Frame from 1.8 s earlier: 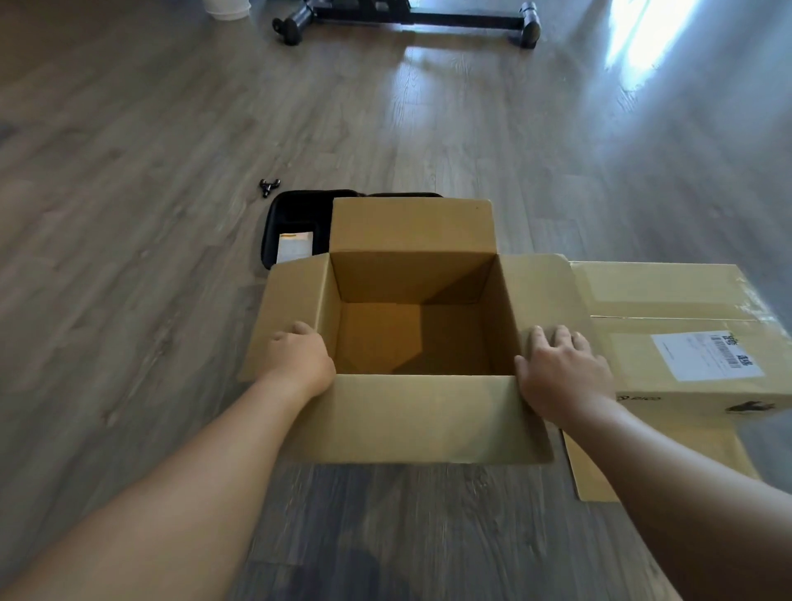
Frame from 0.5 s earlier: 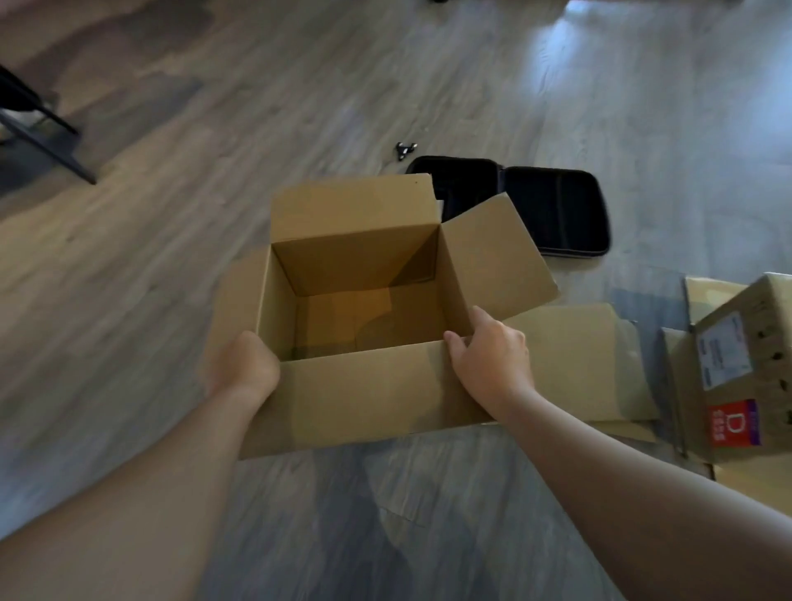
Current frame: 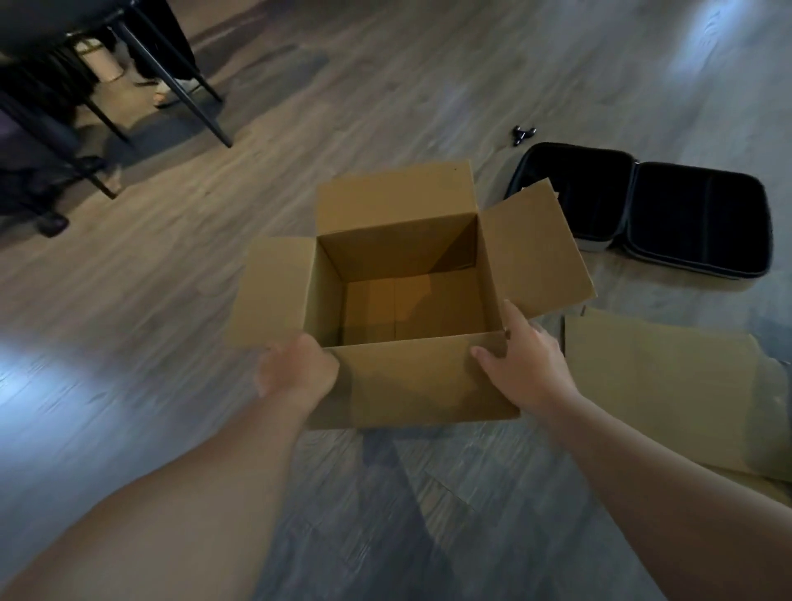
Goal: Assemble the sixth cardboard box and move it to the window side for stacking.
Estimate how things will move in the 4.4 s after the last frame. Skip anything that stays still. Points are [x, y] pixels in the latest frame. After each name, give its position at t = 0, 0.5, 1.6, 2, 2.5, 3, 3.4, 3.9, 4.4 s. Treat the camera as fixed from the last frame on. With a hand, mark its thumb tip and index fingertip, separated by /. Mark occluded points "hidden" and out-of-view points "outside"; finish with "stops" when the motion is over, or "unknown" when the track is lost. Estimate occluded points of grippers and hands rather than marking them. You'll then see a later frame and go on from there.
cardboard box with white side label: [406, 301] [374, 300] [361, 286] [361, 286] [361, 286] [361, 286] [361, 286] [361, 286] [413, 301]
stack of flat cardboard sheets: [668, 390] [668, 390] [675, 389] [676, 400] [713, 372] outside [631, 196] [413, 241] [409, 308]
left hand: [318, 352]/[305, 354] [506, 322]/[501, 327] [586, 394]/[576, 377] [579, 400]/[574, 394] [603, 374]/[599, 364] [667, 279]/[658, 269] [514, 241]/[500, 236] [331, 292]/[325, 293] [319, 340]/[312, 308]
right hand: [474, 342]/[506, 296] [588, 342]/[608, 298] [748, 471]/[759, 470] [750, 463]/[771, 472] outside outside [719, 248]/[735, 218] [465, 285]/[480, 255] [481, 325]/[497, 323]

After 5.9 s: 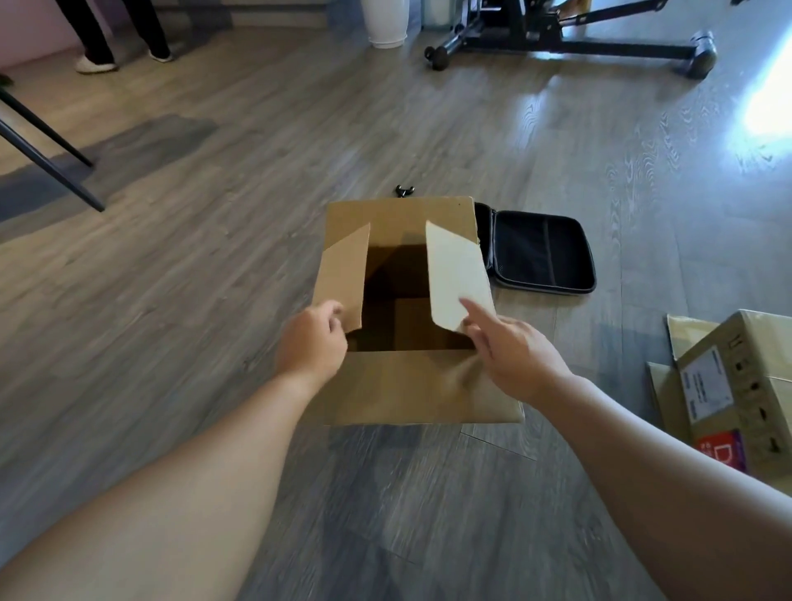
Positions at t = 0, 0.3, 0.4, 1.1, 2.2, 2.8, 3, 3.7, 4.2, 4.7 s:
cardboard box with white side label: [406, 316] [403, 315] [405, 310] [416, 312] [515, 378] [505, 368] [495, 367] [342, 292] outside hidden
left hand: [328, 326]/[341, 308] [297, 354]/[332, 335] [295, 348]/[327, 338] [309, 344]/[323, 342] [435, 393]/[421, 329] [475, 360]/[452, 310] [469, 350]/[441, 307] [20, 41]/outside unknown
right hand: [484, 341]/[463, 307] [507, 381]/[480, 338] [498, 377]/[485, 339] [501, 339]/[521, 327] [595, 302]/[658, 269] [582, 357]/[599, 333] [568, 355]/[588, 330] outside unknown

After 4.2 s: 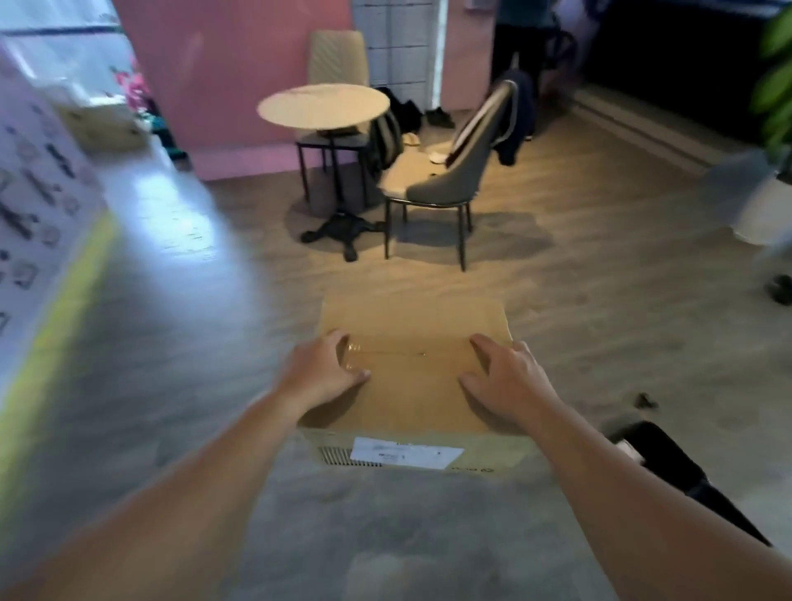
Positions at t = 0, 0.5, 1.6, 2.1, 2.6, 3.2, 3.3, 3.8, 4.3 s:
cardboard box with white side label: [415, 378] [169, 274] [67, 105] [84, 71] [71, 55] [76, 37] [73, 32] [67, 32] [68, 27]
left hand: [364, 364]/[342, 326] [143, 283]/[123, 263] [45, 111]/[32, 108] [65, 76]/[55, 74] [56, 60]/[47, 59] [62, 40]/[52, 39] [60, 36]/[50, 35] [55, 35]/[48, 36] [57, 29]/[50, 30]
right hand: [452, 367]/[462, 328] [225, 267]/[246, 238] [101, 107]/[114, 99] [110, 77]/[119, 71] [92, 57]/[100, 55] [92, 38]/[100, 38] [90, 35]/[97, 35] [82, 34]/[90, 35] [83, 30]/[90, 32]

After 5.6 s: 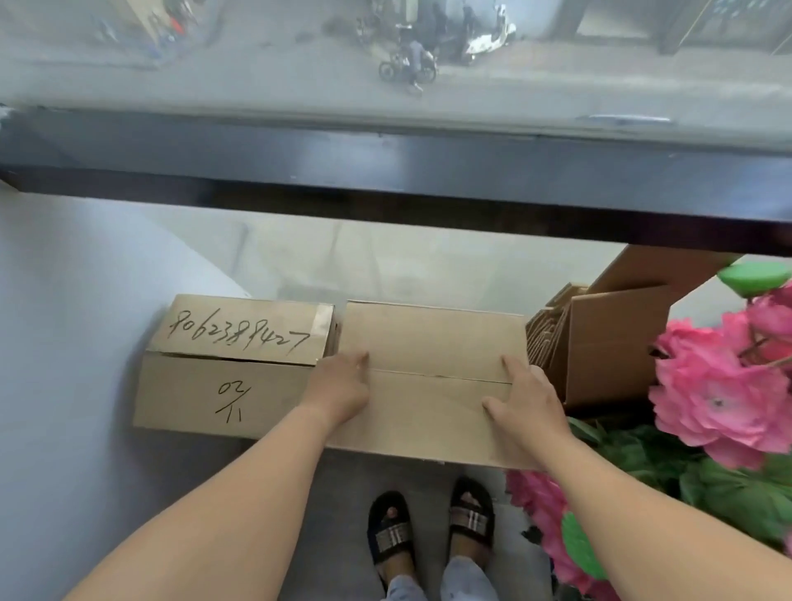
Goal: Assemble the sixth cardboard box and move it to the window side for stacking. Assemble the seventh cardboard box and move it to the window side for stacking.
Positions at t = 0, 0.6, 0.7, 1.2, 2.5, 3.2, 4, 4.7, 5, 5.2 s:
cardboard box with white side label: [431, 382] [424, 380] [426, 379] [446, 432] hidden hidden hidden hidden hidden hidden
left hand: [356, 383]/[366, 355] [351, 371]/[352, 359] [362, 365]/[361, 346] [524, 329]/[503, 289] unknown
right hand: [483, 398]/[499, 361] [482, 394]/[500, 359] [493, 389]/[513, 356] [687, 414]/[698, 388] unknown

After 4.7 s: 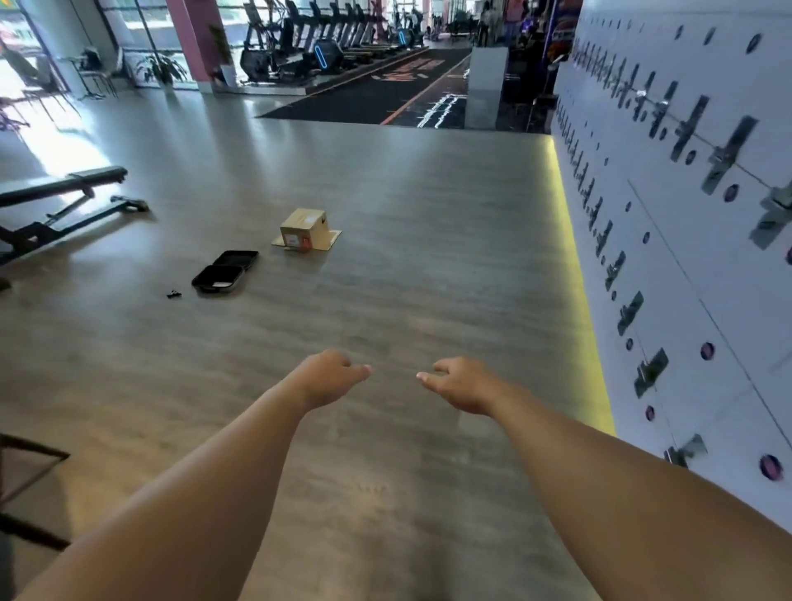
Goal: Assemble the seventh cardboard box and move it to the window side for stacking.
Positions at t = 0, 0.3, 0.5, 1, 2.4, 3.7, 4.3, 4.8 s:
cardboard box with red sticker and shipping label: [306, 230] [306, 230] [306, 230] [306, 230] [306, 230] [308, 227] [302, 219] [292, 202]
left hand: [371, 368]/[349, 388] [370, 274]/[352, 292] [367, 238]/[355, 251] [367, 183]/[358, 195] [322, 136]/[319, 145] [297, 224]/[295, 229] [293, 217]/[290, 218] [286, 200]/[287, 207]
right hand: [415, 374]/[436, 365] [410, 276]/[424, 277] [402, 239]/[414, 243] [396, 184]/[406, 188] [341, 133]/[344, 139] [312, 213]/[313, 213] [308, 207]/[309, 203] [307, 201]/[310, 199]

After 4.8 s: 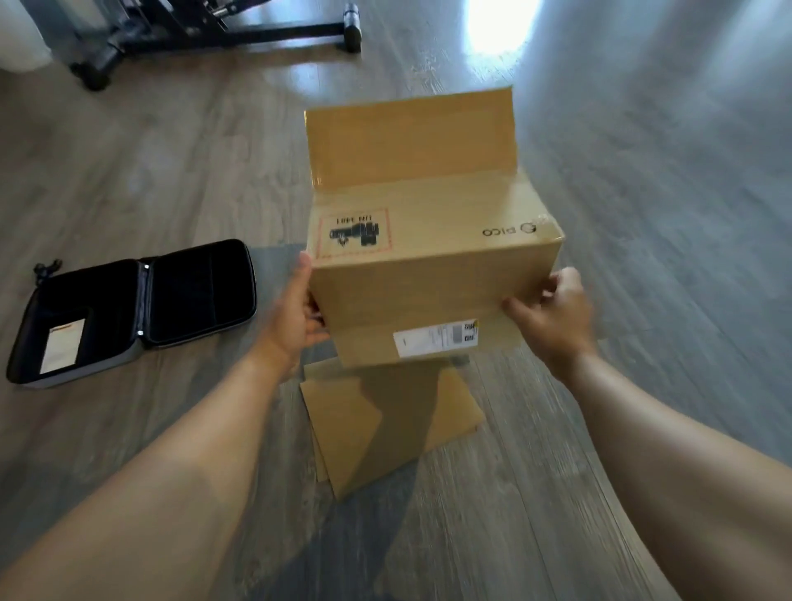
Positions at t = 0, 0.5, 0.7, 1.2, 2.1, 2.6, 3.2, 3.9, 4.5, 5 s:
cardboard box with red sticker and shipping label: [427, 248] [431, 285] [435, 250] [434, 298] [437, 305] [435, 298] [437, 304] [514, 305] [665, 340] [689, 341]
left hand: [312, 254]/[340, 274] [344, 294]/[346, 305] [350, 319]/[352, 303] [338, 348]/[355, 336] [430, 347]/[428, 344] [361, 314]/[361, 289] [356, 329]/[351, 323] [460, 340]/[436, 316] [535, 364]/[528, 326] [473, 361]/[469, 328]
right hand: [500, 296]/[535, 285] [512, 292]/[515, 309] [518, 314]/[520, 316] [536, 353]/[517, 358] [435, 355]/[432, 338] [505, 313]/[486, 287] [532, 334]/[530, 312] [592, 348]/[622, 348] [600, 372]/[613, 348] [567, 362]/[574, 324]

